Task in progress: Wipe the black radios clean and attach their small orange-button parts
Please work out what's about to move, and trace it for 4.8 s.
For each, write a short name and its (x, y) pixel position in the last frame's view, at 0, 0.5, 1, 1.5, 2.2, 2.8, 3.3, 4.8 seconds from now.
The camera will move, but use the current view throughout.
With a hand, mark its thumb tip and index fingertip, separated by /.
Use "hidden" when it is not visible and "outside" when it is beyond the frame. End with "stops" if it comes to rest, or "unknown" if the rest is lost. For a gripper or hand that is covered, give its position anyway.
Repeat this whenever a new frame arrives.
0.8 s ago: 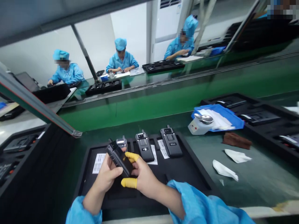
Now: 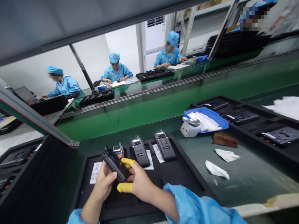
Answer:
black radio: (115, 165) (115, 164) (112, 164) (112, 164) (112, 164) (100, 166) (94, 161) (105, 162)
left hand: (116, 170)/(115, 158) (118, 171)/(116, 158) (115, 173)/(115, 157) (115, 172)/(115, 157) (114, 173)/(116, 157) (104, 167)/(105, 157) (99, 153)/(96, 155) unknown
right hand: (114, 194)/(119, 163) (114, 193)/(120, 162) (115, 189)/(121, 163) (115, 190)/(121, 163) (116, 189)/(122, 164) (117, 193)/(116, 167) (121, 186)/(115, 185) (209, 166)/(197, 158)

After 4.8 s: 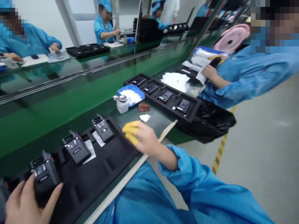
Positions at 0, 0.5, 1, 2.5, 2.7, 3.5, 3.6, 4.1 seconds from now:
black radio: (3, 194) (3, 194) (3, 194) outside (3, 198) outside outside outside
white wipe: (145, 118) (143, 117) (117, 143) (118, 101) (101, 115) outside outside outside
right hand: (128, 134)/(121, 131) (143, 116)/(143, 118) (117, 142)/(118, 137) (115, 102)/(126, 107) (101, 118)/(103, 120) (1, 223)/outside outside outside

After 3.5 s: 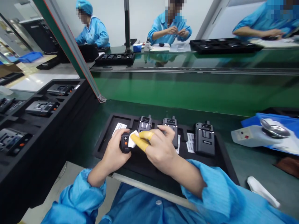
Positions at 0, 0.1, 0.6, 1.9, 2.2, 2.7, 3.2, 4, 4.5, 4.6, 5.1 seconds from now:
black radio: (126, 142) (125, 144) (123, 142) (122, 140) (122, 141) (123, 141) (123, 141) (125, 141) (125, 141) (125, 139) (126, 123)
white wipe: (133, 139) (126, 139) (123, 133) (126, 129) (123, 133) (123, 133) (132, 137) (128, 138) (150, 144) (153, 146) (160, 144)
left hand: (125, 150)/(129, 132) (125, 149)/(130, 132) (124, 147)/(129, 131) (122, 147)/(126, 130) (124, 147)/(126, 131) (123, 147)/(127, 130) (122, 148)/(127, 130) (126, 147)/(129, 130) (124, 147)/(129, 131) (126, 143)/(127, 126) (131, 118)/(122, 106)
right hand: (145, 141)/(130, 140) (139, 141)/(125, 142) (134, 137)/(124, 139) (138, 132)/(128, 133) (134, 136)/(126, 140) (138, 135)/(127, 136) (144, 137)/(136, 142) (142, 138)/(130, 142) (168, 148)/(154, 150) (170, 149)/(157, 150) (170, 148)/(160, 147)

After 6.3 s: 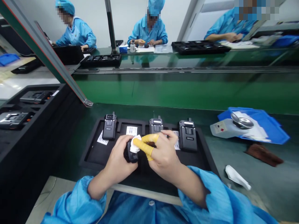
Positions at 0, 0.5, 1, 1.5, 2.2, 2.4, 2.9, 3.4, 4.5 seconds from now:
black radio: (132, 151) (132, 155) (130, 154) (131, 154) (132, 154) (129, 154) (131, 156) (131, 154) (135, 125)
white wipe: (135, 144) (133, 153) (131, 150) (142, 150) (138, 154) (147, 152) (146, 152) (153, 154) (183, 156)
left hand: (130, 158)/(134, 139) (130, 161)/(136, 143) (129, 161)/(136, 143) (129, 161)/(135, 142) (129, 161)/(136, 142) (129, 159)/(135, 141) (130, 160)/(136, 142) (130, 158)/(135, 140) (170, 135)/(160, 114)
right hand: (149, 144)/(134, 142) (148, 152)/(133, 154) (148, 149)/(131, 151) (157, 150)/(137, 149) (154, 153)/(137, 155) (164, 153)/(147, 153) (163, 153)/(148, 154) (169, 156)/(157, 159) (194, 160)/(181, 156)

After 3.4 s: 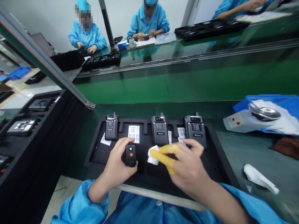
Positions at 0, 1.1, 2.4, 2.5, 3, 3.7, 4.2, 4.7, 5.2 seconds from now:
black radio: (131, 155) (137, 124) stops
black radio: (159, 130) (164, 131) (164, 171) (165, 169) (165, 171) (166, 171) (166, 169) (166, 168) (163, 168)
white wipe: (153, 155) (189, 155) (168, 169) (174, 169) (170, 167) (170, 166) (185, 168) (178, 167) (188, 167)
left hand: (131, 159)/(135, 140) (175, 133)/(162, 111) (160, 176)/(170, 154) (160, 175)/(170, 154) (162, 176)/(174, 157) (162, 175)/(175, 158) (162, 174)/(174, 155) (162, 174)/(174, 156) (161, 172)/(170, 154)
right hand: (171, 156)/(158, 160) (202, 160)/(187, 156) (189, 170)/(169, 171) (196, 171)/(174, 170) (190, 169)/(166, 168) (193, 168)/(170, 168) (205, 172)/(181, 169) (202, 171)/(178, 168) (210, 175)/(199, 178)

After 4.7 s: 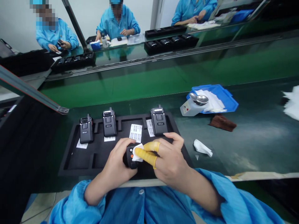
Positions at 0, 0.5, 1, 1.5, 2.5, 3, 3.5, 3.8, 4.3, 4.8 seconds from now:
black radio: (131, 156) (129, 157) (130, 158) (129, 153) (133, 152) (136, 157) (135, 158) (134, 156) (135, 121) (146, 142)
white wipe: (138, 152) (152, 151) (149, 149) (150, 154) (164, 129) (138, 151) (152, 149) (159, 149) (161, 149) (157, 136)
left hand: (131, 162)/(137, 144) (129, 161)/(134, 143) (129, 163)/(136, 144) (131, 160)/(133, 139) (132, 158)/(138, 139) (133, 163)/(141, 144) (132, 163)/(140, 144) (133, 160)/(139, 142) (143, 121)/(128, 104) (146, 152)/(151, 128)
right hand: (154, 151)/(139, 154) (166, 153)/(159, 158) (162, 153)/(148, 152) (165, 153)/(146, 151) (181, 127)/(165, 126) (151, 150)/(138, 151) (166, 148)/(154, 152) (173, 154)/(164, 156) (173, 152)/(161, 149) (173, 137)/(157, 137)

